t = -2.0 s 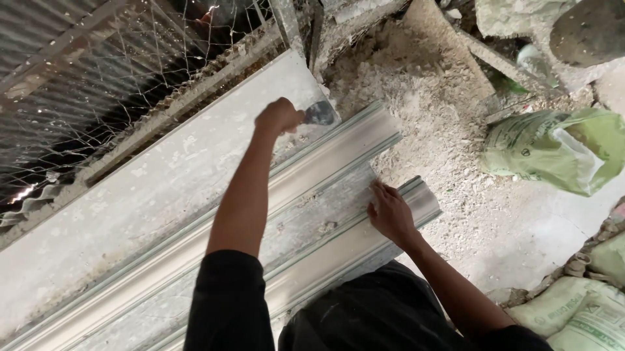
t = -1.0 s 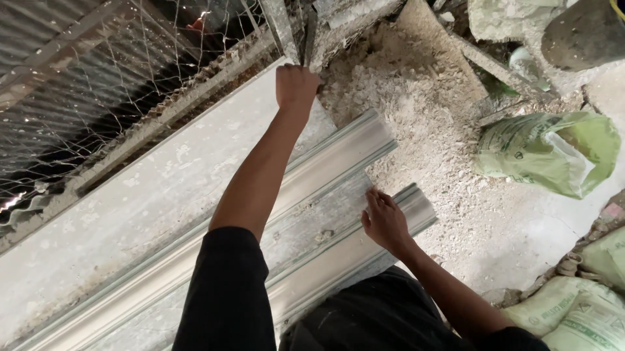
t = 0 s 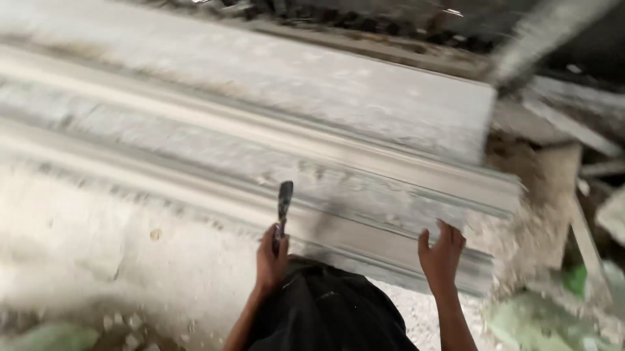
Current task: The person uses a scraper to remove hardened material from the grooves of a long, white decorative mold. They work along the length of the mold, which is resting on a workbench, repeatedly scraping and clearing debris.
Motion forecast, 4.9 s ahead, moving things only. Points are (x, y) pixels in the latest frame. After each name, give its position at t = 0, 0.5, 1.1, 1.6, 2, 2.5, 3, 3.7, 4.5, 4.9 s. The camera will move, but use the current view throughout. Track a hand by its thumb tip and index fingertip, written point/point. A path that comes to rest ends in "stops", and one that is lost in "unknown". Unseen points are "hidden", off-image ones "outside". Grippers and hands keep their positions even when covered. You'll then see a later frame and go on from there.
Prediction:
metal scraper with purple handle: (282, 213) (185, 305) (65, 345) outside outside outside outside outside outside outside
left hand: (286, 238)/(279, 227) (188, 329)/(183, 315) outside/(75, 350) outside outside outside outside outside outside outside
right hand: (423, 231)/(436, 221) (256, 274)/(267, 270) (94, 316)/(111, 309) outside outside outside outside outside outside outside

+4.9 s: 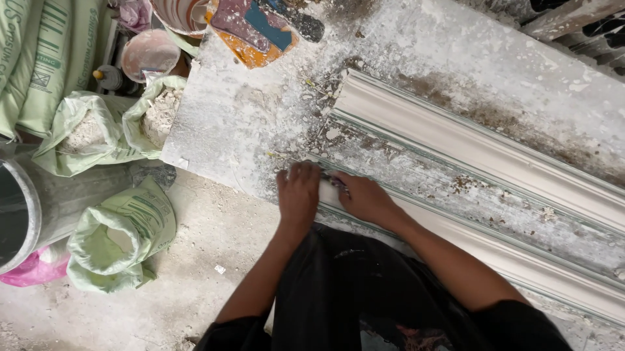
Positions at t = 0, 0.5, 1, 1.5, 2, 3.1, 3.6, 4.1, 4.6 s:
metal scraper with purple handle: (333, 181) (332, 179) (340, 185) (376, 184) (370, 179) (302, 156) (308, 141) (311, 123) (378, 141)
left hand: (314, 181)/(317, 168) (313, 177)/(313, 165) (317, 183)/(316, 169) (332, 185)/(334, 164) (320, 187)/(301, 167) (311, 182)/(312, 170) (296, 149)/(297, 137) (291, 123)/(303, 119) (359, 142)/(374, 137)
right hand: (343, 194)/(336, 175) (339, 189)/(333, 172) (348, 196)/(337, 177) (386, 201)/(379, 191) (373, 192)/(366, 184) (325, 188)/(322, 166) (424, 233)/(425, 233) (411, 211)/(442, 221) (414, 200)/(446, 208)

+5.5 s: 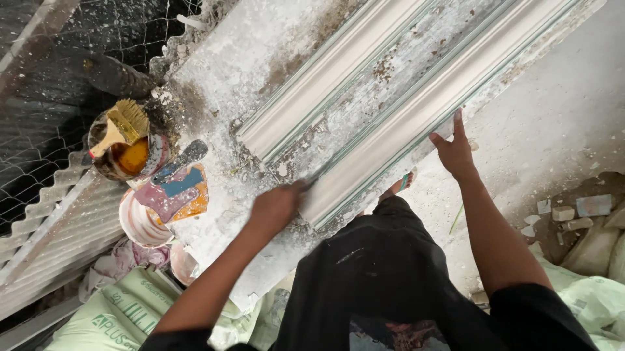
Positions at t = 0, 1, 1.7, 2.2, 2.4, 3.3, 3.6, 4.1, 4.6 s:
metal scraper with purple handle: (309, 183) (314, 184) (284, 195) (388, 106) (330, 161) (416, 124) (374, 161) (453, 102) (495, 76)
left hand: (301, 196)/(304, 183) (297, 206)/(304, 186) (275, 212)/(275, 204) (383, 117)/(376, 121) (328, 170)/(324, 163) (394, 146)/(403, 129) (350, 185)/(363, 163) (435, 121)/(434, 122) (482, 93)/(480, 91)
right hand: (429, 135)/(460, 109) (428, 134)/(456, 108) (425, 137)/(453, 111) (421, 138)/(451, 112) (422, 142)/(451, 115) (506, 114)/(526, 75) (508, 112)/(531, 76) (506, 112)/(527, 72) (508, 112)/(529, 70)

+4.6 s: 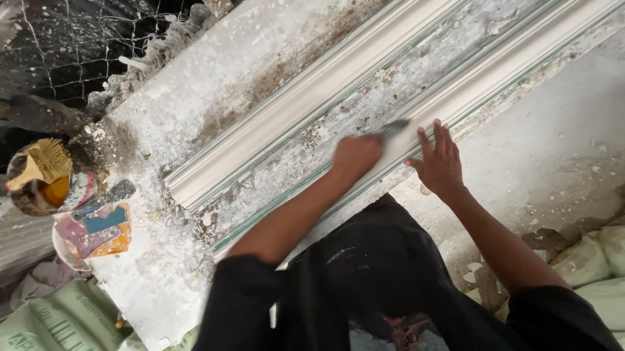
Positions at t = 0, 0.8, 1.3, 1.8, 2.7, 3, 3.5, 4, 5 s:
metal scraper with purple handle: (385, 133) (332, 156) (298, 182) (386, 111) (484, 88) (490, 80) (389, 140) (449, 103) (525, 64)
left hand: (374, 148)/(374, 145) (329, 169)/(320, 166) (288, 196)/(287, 190) (382, 120)/(373, 125) (465, 106)/(479, 90) (475, 94)/(473, 97) (382, 152)/(372, 147) (444, 114)/(434, 111) (512, 79)/(511, 72)
right hand: (405, 162)/(420, 127) (406, 161)/(421, 127) (408, 161)/(423, 126) (409, 160)/(422, 126) (516, 108)/(545, 68) (518, 109)/(542, 70) (515, 111)/(544, 71) (514, 113)/(540, 72) (623, 64)/outside

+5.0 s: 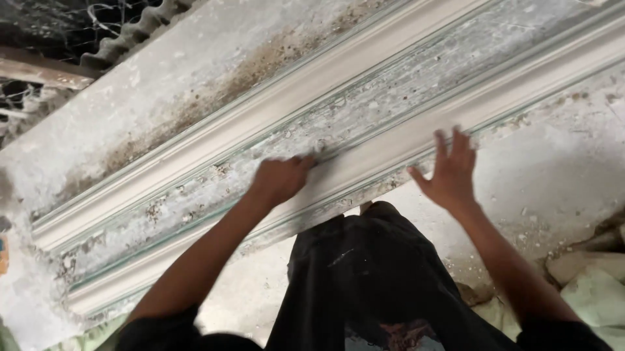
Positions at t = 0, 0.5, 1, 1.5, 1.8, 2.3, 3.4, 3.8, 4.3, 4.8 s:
metal scraper with purple handle: (320, 157) (372, 149) (255, 197) (405, 124) (304, 182) (338, 168) (348, 178) (413, 147) (393, 155) (357, 159)
left hand: (302, 172)/(310, 161) (353, 162)/(361, 155) (244, 213)/(244, 202) (395, 131)/(386, 135) (276, 197)/(290, 180) (318, 180)/(333, 169) (325, 198)/(329, 183) (393, 160)/(399, 152) (378, 164)/(378, 160) (347, 172)/(344, 165)
right hand: (410, 168)/(440, 132) (417, 168)/(453, 126) (418, 168)/(452, 127) (423, 169)/(458, 128) (423, 167)/(458, 127) (427, 167)/(464, 131) (423, 177)/(457, 141) (421, 182)/(455, 145) (420, 181)/(451, 145) (415, 176)/(444, 139)

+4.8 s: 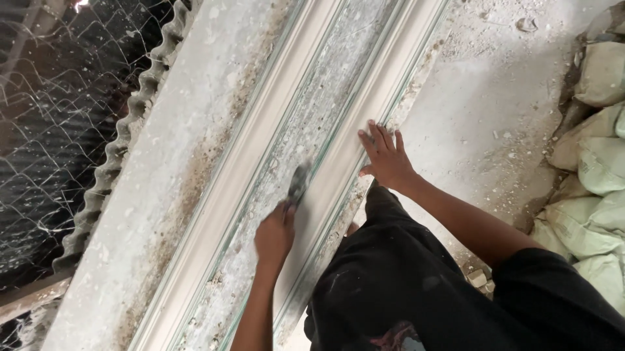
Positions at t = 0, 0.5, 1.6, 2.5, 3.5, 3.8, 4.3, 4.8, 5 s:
metal scraper with purple handle: (295, 191) (358, 63) (344, 137) (345, 126) (385, 77) outside (379, 78) outside outside
left hand: (291, 208)/(289, 202) (359, 77)/(348, 86) (331, 163)/(331, 151) (340, 148)/(341, 139) (367, 99)/(373, 83) (435, 20)/(430, 13) (380, 88)/(371, 89) outside/(443, 5) outside
right hand: (360, 173)/(361, 131) (377, 155)/(374, 120) (429, 69)/(442, 25) (427, 78)/(437, 36) (483, 6)/outside (473, 15)/outside (474, 21)/outside (470, 37)/outside (474, 28)/outside

